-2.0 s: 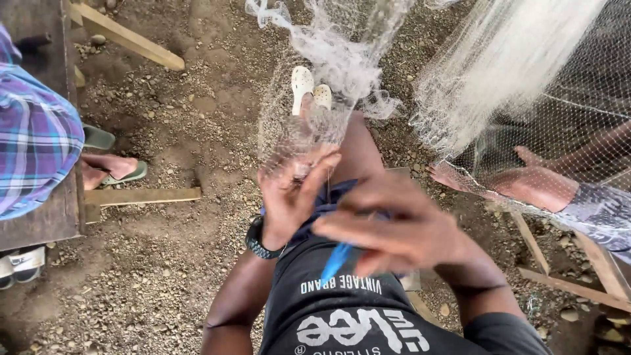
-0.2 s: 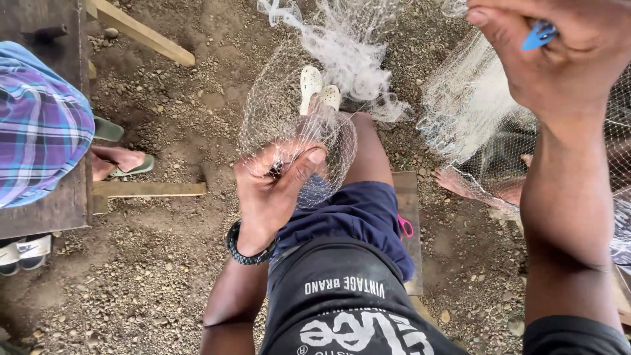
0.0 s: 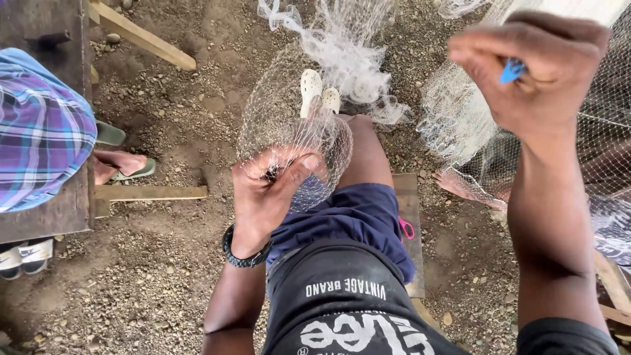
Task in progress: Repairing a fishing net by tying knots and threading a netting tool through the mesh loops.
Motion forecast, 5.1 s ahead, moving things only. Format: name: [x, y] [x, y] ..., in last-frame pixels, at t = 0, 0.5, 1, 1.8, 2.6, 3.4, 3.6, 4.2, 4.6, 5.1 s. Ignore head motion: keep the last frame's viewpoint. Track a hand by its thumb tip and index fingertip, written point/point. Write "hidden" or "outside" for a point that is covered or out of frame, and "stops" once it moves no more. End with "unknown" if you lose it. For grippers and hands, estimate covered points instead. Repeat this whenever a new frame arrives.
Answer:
blue plastic netting needle: [514, 70] [400, 330] [358, 166] [320, 194] [411, 290] [409, 235] [407, 221] [332, 130] [328, 154] [377, 185]
white nylon fishing net: [306, 113] [310, 117] [301, 122] [307, 114] [313, 116] [308, 117] [308, 114] [294, 112] [295, 114] [356, 120]
left hand: [315, 167]/[309, 150] [318, 185]/[318, 178] [290, 168]/[290, 161] [314, 173]/[313, 162] [322, 181]/[317, 166] [294, 148]/[300, 140] [318, 152]/[314, 135] [276, 157]/[285, 143] [281, 154]/[299, 136] [300, 151]/[364, 159]
right hand: [453, 52]/[454, 47] [388, 351]/[346, 298] [364, 167]/[363, 152] [345, 212]/[337, 204] [397, 259]/[385, 249] [393, 223]/[385, 213] [406, 211]/[384, 197] [344, 119]/[325, 116] [301, 176]/[295, 157] [350, 167]/[348, 161]

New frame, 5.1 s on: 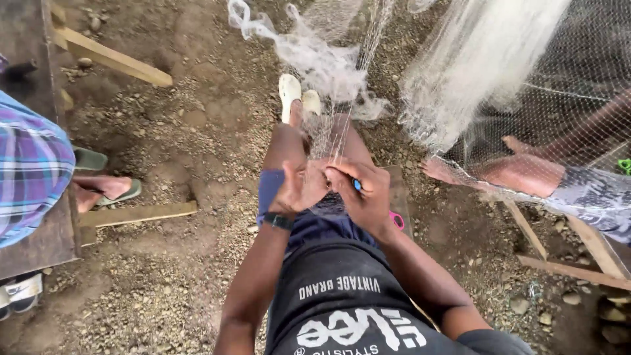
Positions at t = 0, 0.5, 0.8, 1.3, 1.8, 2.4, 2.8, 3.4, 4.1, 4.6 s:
blue plastic netting needle: [357, 184] [365, 191] [326, 197] [361, 140] [289, 137] [517, 225] [533, 188] [318, 308] [333, 178] [510, 207]
white nylon fishing net: [330, 123] [328, 118] [298, 106] [248, 91] [237, 99] [248, 106] [285, 119] [283, 105] [297, 112] [248, 107]
left hand: [280, 159]/[343, 160] [315, 106]/[328, 115] [272, 105]/[294, 110] [247, 128]/[252, 122] [238, 141]/[247, 143] [263, 146]/[268, 148] [311, 185]/[304, 158] [325, 182]/[308, 171] [293, 160]/[306, 180] [261, 152]/[267, 150]
right hand: [329, 170]/[327, 164] [346, 168]/[343, 166] [317, 176]/[308, 170] [379, 134]/[325, 108] [298, 132]/[290, 122] [560, 256]/[529, 265] [607, 204]/[597, 216] [330, 308]/[298, 280] [337, 189]/[329, 147] [502, 204]/[488, 184]

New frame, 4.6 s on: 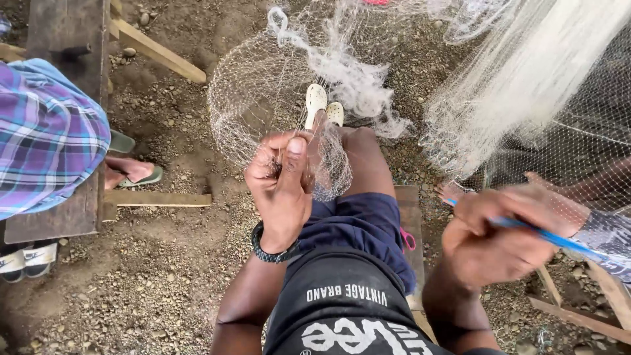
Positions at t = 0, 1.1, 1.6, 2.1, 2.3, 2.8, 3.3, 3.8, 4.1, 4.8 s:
blue plastic netting needle: [537, 232] [366, 267] [337, 318] [420, 166] [364, 168] [349, 179] [463, 212] [398, 287] [376, 165] [382, 216]
white nylon fishing net: [291, 104] [314, 121] [320, 117] [328, 121] [330, 129] [328, 114] [308, 115] [319, 120] [313, 121] [321, 128]
left hand: [296, 147]/[302, 146] [325, 170]/[329, 165] [342, 194]/[344, 178] [336, 186]/[342, 174] [336, 190]/[344, 180] [341, 178]/[343, 164] [330, 177]/[325, 160] [332, 184]/[334, 173] [315, 162]/[329, 161] [339, 199]/[348, 173]
right hand: [529, 228]/[517, 206] [358, 246]/[344, 238] [341, 349]/[304, 271] [428, 159]/[426, 156] [376, 164]/[372, 156] [347, 203]/[339, 190] [446, 221]/[457, 189] [389, 272]/[375, 250] [378, 174]/[371, 156] [372, 227]/[358, 210]

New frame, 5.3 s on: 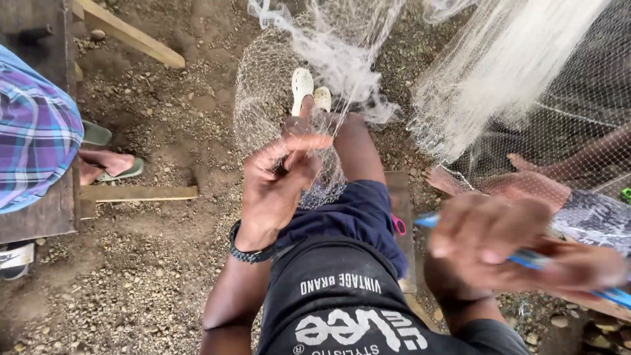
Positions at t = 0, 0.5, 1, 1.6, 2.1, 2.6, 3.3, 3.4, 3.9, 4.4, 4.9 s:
blue plastic netting needle: [523, 258] [426, 203] [372, 206] [400, 212] [415, 145] [471, 101] [405, 308] [365, 319] [321, 157] [299, 188] [430, 231]
white nylon fishing net: [304, 101] [304, 100] [313, 96] [297, 105] [279, 100] [287, 97] [304, 104] [305, 108] [285, 103] [296, 109] [302, 110]
left hand: [318, 163]/[318, 136] [321, 182]/[317, 161] [335, 165]/[339, 158] [314, 165]/[313, 158] [306, 167]/[301, 150] [314, 163]/[302, 141] [323, 187]/[322, 176] [331, 198]/[324, 185] [292, 163]/[296, 160] [310, 172]/[310, 163] [323, 191]/[326, 178]
right hand: [582, 297]/[529, 277] [420, 193]/[404, 185] [370, 194]/[347, 153] [371, 196]/[359, 175] [403, 147]/[399, 117] [416, 77]/[421, 69] [418, 336]/[352, 266] [383, 350]/[311, 283] [324, 159]/[322, 150] [314, 188]/[306, 169] [403, 218]/[406, 218]

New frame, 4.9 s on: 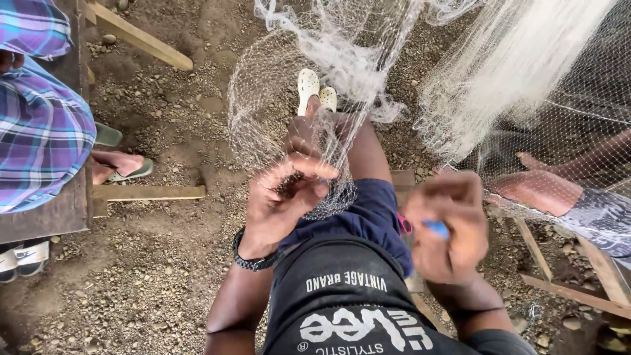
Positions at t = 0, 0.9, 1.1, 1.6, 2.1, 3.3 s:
blue plastic netting needle: [436, 228] [397, 208] [384, 189] [373, 196] [368, 198] [367, 197]
white nylon fishing net: [306, 110] [299, 104] [281, 97] [273, 92] [278, 95] [284, 97]
left hand: [328, 190]/[331, 177] [316, 159]/[314, 152] [284, 145]/[286, 141] [265, 136]/[274, 130] [256, 128]/[270, 122] [257, 133]/[271, 137]
right hand: [408, 216]/[411, 216] [380, 207]/[365, 189] [395, 188]/[356, 168] [379, 190]/[347, 180] [375, 193]/[342, 181] [375, 191]/[341, 178]

